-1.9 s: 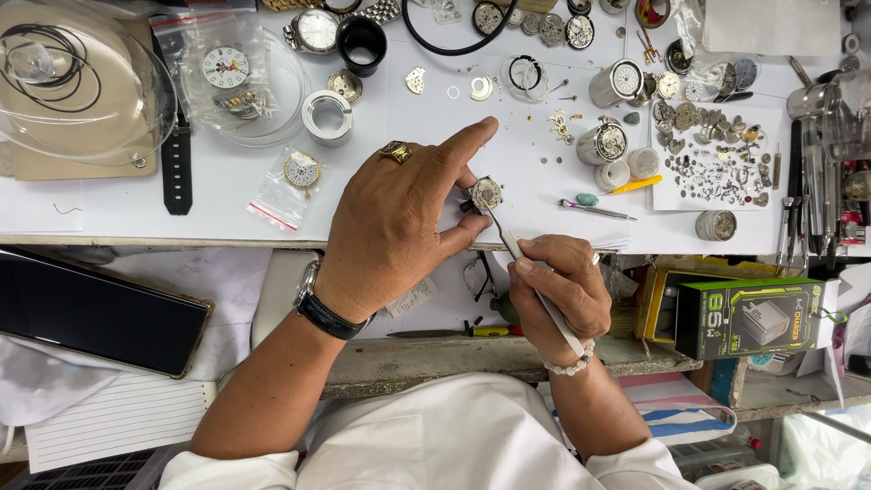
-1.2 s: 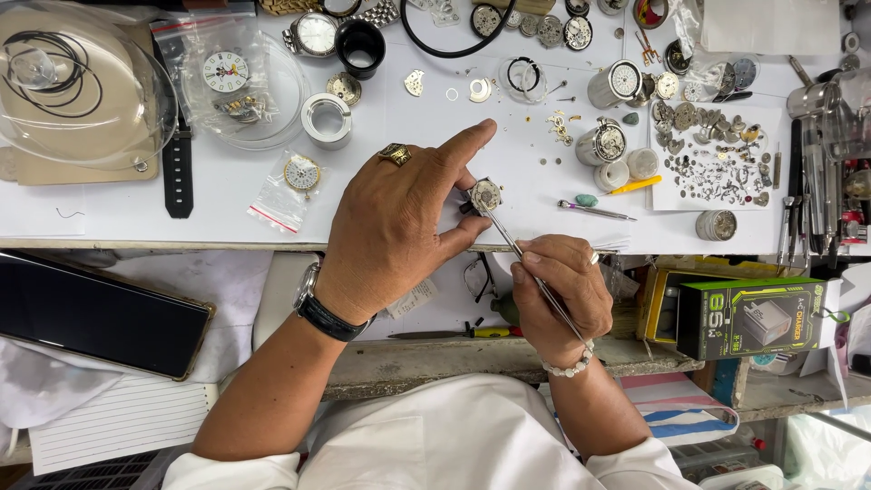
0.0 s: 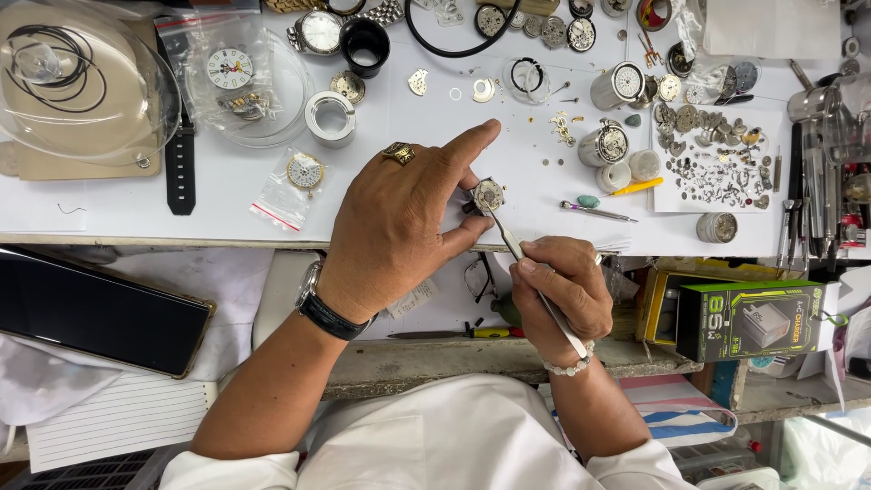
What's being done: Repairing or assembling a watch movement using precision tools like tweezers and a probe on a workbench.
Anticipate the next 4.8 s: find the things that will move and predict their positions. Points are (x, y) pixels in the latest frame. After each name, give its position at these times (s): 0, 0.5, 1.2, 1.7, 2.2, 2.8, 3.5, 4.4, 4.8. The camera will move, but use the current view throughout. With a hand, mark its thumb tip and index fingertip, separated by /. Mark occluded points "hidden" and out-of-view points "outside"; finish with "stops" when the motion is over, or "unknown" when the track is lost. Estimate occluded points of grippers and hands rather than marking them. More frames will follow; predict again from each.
steel tweezers: (539, 289) (559, 285) (546, 289) (544, 288) (538, 289) (537, 289) (542, 287) stops
right hand: (517, 267)/(523, 271) (536, 264)/(553, 258) (520, 263)/(525, 264) (522, 265)/(526, 266) (520, 266)/(521, 268) (519, 267)/(519, 267) (521, 265)/(527, 266) stops

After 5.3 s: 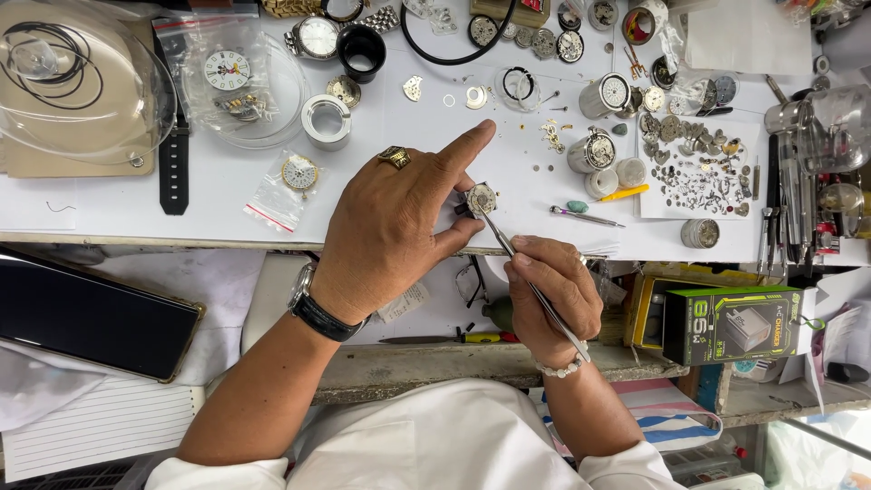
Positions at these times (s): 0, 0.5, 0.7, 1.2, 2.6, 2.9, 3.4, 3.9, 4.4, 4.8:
steel tweezers: (535, 290) (535, 288) (536, 287) (539, 287) (538, 285) (551, 284) (591, 278) (547, 211) (524, 188) (519, 177)
watch movement in holder: (482, 200) (482, 198) (482, 199) (483, 199) (484, 198) (488, 196) (493, 194) (472, 189) (462, 188) (462, 191)
semicircular metal plate with center hole: (475, 98) (475, 98) (475, 98) (475, 98) (475, 98) (475, 98) (475, 98) (475, 98) (473, 80) (474, 80)
left hand: (475, 219)/(485, 135) (476, 220)/(486, 134) (477, 218)/(486, 134) (477, 215)/(486, 133) (477, 215)/(488, 132) (478, 211)/(490, 130) (486, 220)/(485, 119) (456, 206)/(472, 110) (449, 204)/(461, 102) (451, 205)/(462, 102)
right hand: (511, 265)/(519, 264) (512, 264)/(519, 263) (512, 264)/(518, 263) (516, 264)/(521, 262) (517, 263)/(521, 261) (524, 264)/(536, 261) (570, 260)/(585, 252) (540, 206)/(536, 187) (526, 190)/(508, 166) (512, 180)/(507, 157)

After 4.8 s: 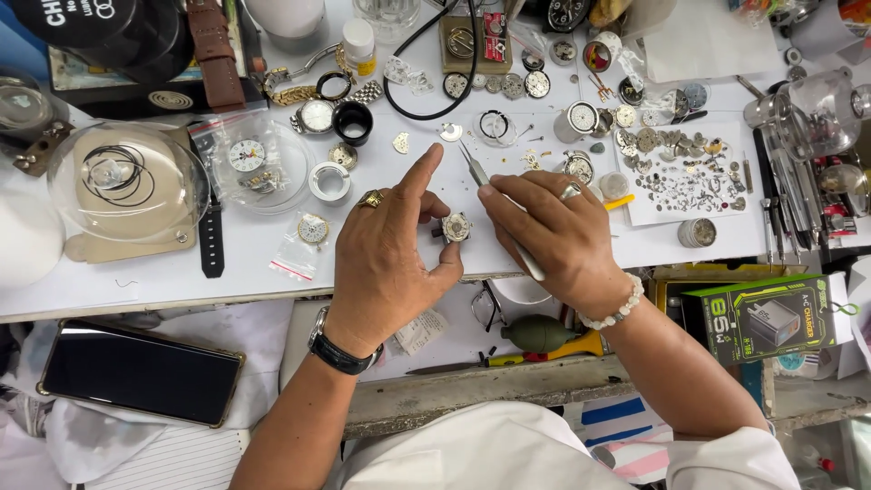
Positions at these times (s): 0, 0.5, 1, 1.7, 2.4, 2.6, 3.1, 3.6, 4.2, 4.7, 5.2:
steel tweezers: (499, 210) (527, 196) (521, 182) (506, 219) (636, 241) (598, 312) (562, 305) (603, 289) (572, 309) (562, 307) (561, 309)
semicircular metal plate with center hole: (450, 132) (440, 123) (443, 147) (452, 148) (518, 229) stops
left hand: (447, 241)/(437, 156) (447, 240)/(434, 153) (447, 241)/(426, 153) (497, 247)/(434, 122) (478, 268)/(440, 154) (475, 253)/(450, 178) (475, 257)/(449, 160) (471, 253)/(453, 160) (474, 245)/(459, 161) (531, 279)/(512, 230) (530, 298)/(513, 231)
right hand: (495, 213)/(486, 194) (511, 192)/(510, 177) (495, 179)/(497, 167) (502, 216)/(485, 202) (615, 237)/(619, 217) (583, 294)/(589, 284) (553, 306)/(555, 295) (594, 287)/(598, 276) (562, 300)/(569, 297) (552, 305)/(550, 302) (553, 308)/(549, 301)

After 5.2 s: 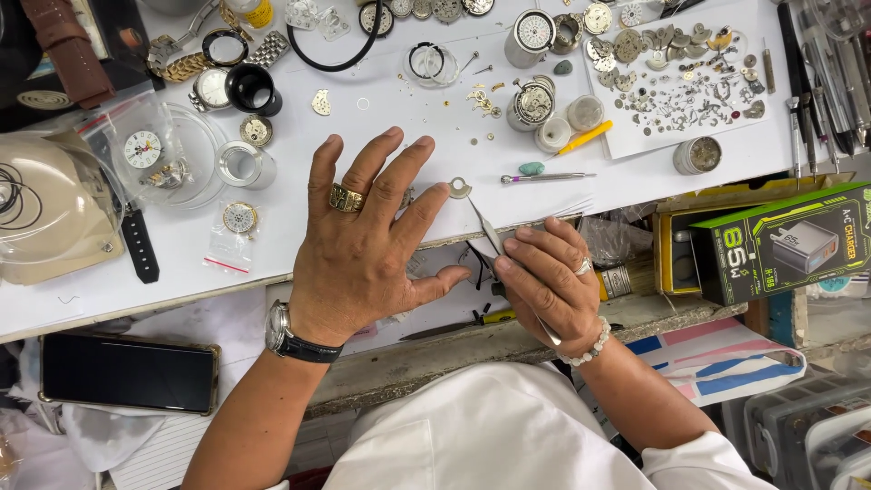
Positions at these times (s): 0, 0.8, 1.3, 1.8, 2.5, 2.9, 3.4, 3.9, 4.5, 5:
steel tweezers: (514, 271) (547, 313) (396, 329) (405, 289) (398, 283) (396, 282) (390, 288) (396, 309) (406, 313) (397, 313)
semicircular metal plate with center hole: (459, 188) (458, 190) (458, 190) (449, 194) (446, 193) (448, 193) (443, 199) stops
green putty lump: (531, 167) (531, 167) hidden hidden (451, 184) (449, 185) (446, 187) (443, 188) (448, 190) (449, 194)
left hand: (476, 264)/(440, 193) (471, 273)/(445, 231) (422, 294)/(437, 270) (426, 257)/(436, 239) (418, 250)/(424, 239) (414, 255)/(420, 237) (419, 252)/(423, 240) (411, 286)/(425, 261) (418, 277)/(432, 269) (414, 271)/(424, 271)
right hand: (508, 270)/(499, 265) (517, 287)/(526, 280) (542, 179)/(535, 170) (492, 189)/(480, 179) (465, 186)/(446, 188) (475, 176)/(453, 173) (479, 205)/(458, 196) (455, 192)/(443, 189) (463, 197)/(446, 190) (448, 201)/(430, 211)

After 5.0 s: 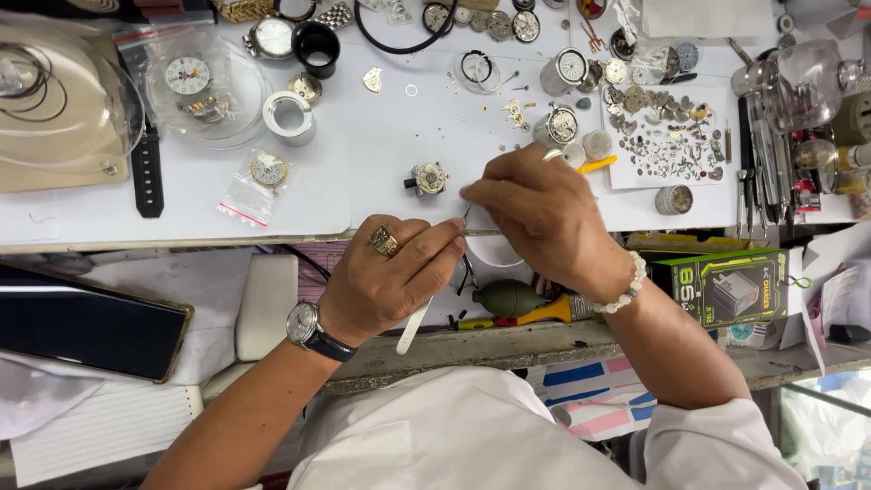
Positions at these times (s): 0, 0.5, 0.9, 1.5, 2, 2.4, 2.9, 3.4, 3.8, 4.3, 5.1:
steel tweezers: (431, 283) (434, 280) (432, 282) (432, 284) (426, 240) (432, 240) (431, 233) (427, 244) (485, 257) (550, 271) (562, 251)
semicircular metal plate with center hole: (478, 192) (478, 194) (479, 193) (485, 198) (492, 203) (487, 195) (483, 195) (482, 193) (486, 190) (486, 190) (508, 177)
green putty lump: (480, 188) (481, 191) (482, 194) (509, 184) (535, 175) (519, 188) (519, 183) (520, 179) stops
left hand: (455, 246)/(464, 248) (454, 248)/(466, 248) (454, 250)/(465, 250) (456, 253)/(464, 254) (456, 223)/(458, 218) (466, 220)/(466, 213) (461, 213)/(460, 211) (463, 222)/(457, 214) (453, 305)/(458, 297) (456, 223)/(422, 141) (433, 203)/(441, 145)
right hand: (490, 190)/(473, 196) (496, 186)/(485, 193) (510, 191)/(496, 192) (496, 197)/(480, 197) (552, 182)/(544, 171) (538, 195)/(530, 181) (510, 188)/(491, 182) (524, 192)/(514, 178) (550, 179)/(539, 169) (530, 265)/(545, 255) (547, 233)/(550, 229)

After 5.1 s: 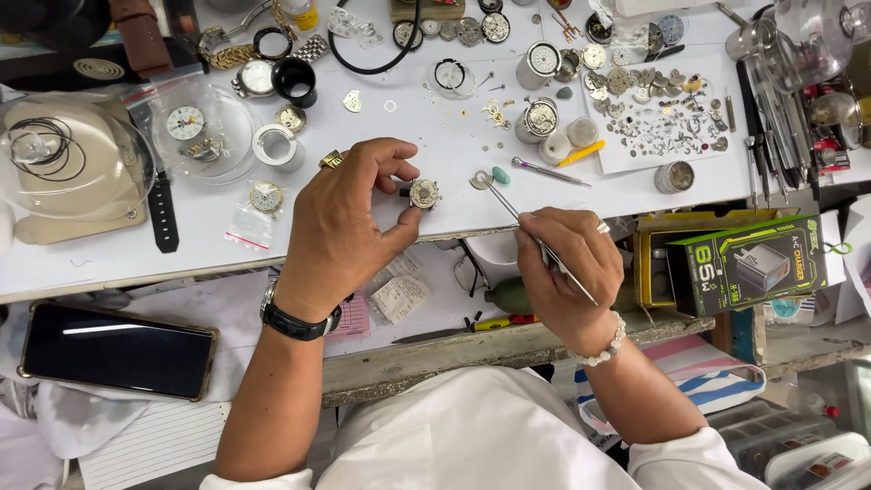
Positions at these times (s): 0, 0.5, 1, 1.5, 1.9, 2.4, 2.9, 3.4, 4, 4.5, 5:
steel tweezers: (542, 245) (519, 270) (509, 265) (472, 273) (496, 260) (496, 263) (521, 242) (523, 246) (511, 243) (519, 242) (464, 145)
watch movement in holder: (425, 193) (413, 192) (416, 190) (414, 191) (415, 190) (417, 190) (418, 190) (418, 190) (417, 186) (416, 186) (404, 185)
semicircular metal plate with center hole: (480, 180) (444, 198) (451, 179) (414, 190) stops
left hand: (413, 213)/(409, 158) (399, 209)/(398, 158) (422, 214)/(399, 156) (429, 227)/(387, 145) (432, 231)/(394, 153) (434, 231)/(396, 158) (432, 227)/(389, 148) (428, 221)/(385, 145) (424, 217)/(396, 157) (426, 218)/(392, 156) (391, 217)/(325, 127)
right hand: (526, 229)/(525, 225) (507, 260)/(506, 257) (505, 261)/(498, 258) (472, 270)/(460, 265) (487, 255)/(488, 252) (485, 254)/(484, 248) (507, 237)/(514, 225) (506, 239)/(513, 230) (497, 235)/(502, 233) (503, 233)/(507, 228) (449, 143)/(450, 134)

